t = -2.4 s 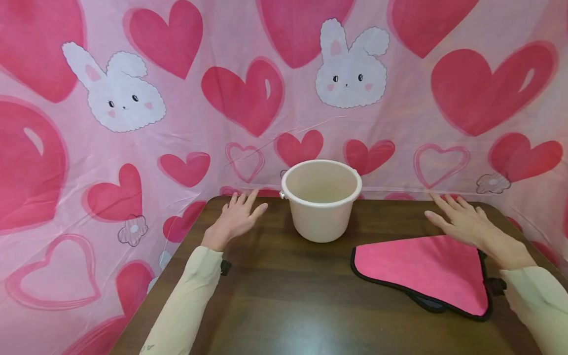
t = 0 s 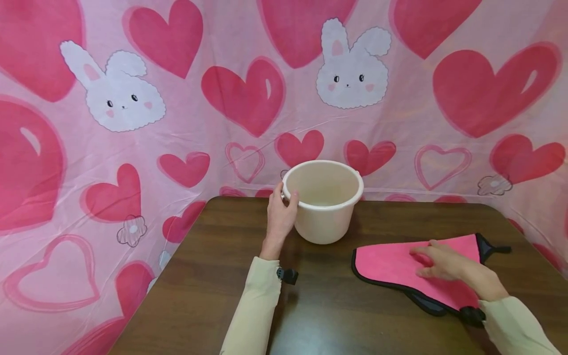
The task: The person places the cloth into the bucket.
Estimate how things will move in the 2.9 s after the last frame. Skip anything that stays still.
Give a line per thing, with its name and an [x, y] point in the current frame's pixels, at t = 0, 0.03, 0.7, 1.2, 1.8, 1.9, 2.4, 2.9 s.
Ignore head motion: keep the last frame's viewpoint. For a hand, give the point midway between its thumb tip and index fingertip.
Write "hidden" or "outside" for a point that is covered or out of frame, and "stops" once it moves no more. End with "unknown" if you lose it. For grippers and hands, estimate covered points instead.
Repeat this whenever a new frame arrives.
pink cloth with black trim: [426, 270] [426, 270] [424, 269] [416, 248] [402, 204] [397, 197] [372, 163] [321, 163]
right hand: [416, 267] [416, 267] [422, 263] [424, 236] [426, 191] [425, 183] [406, 150] [351, 148]

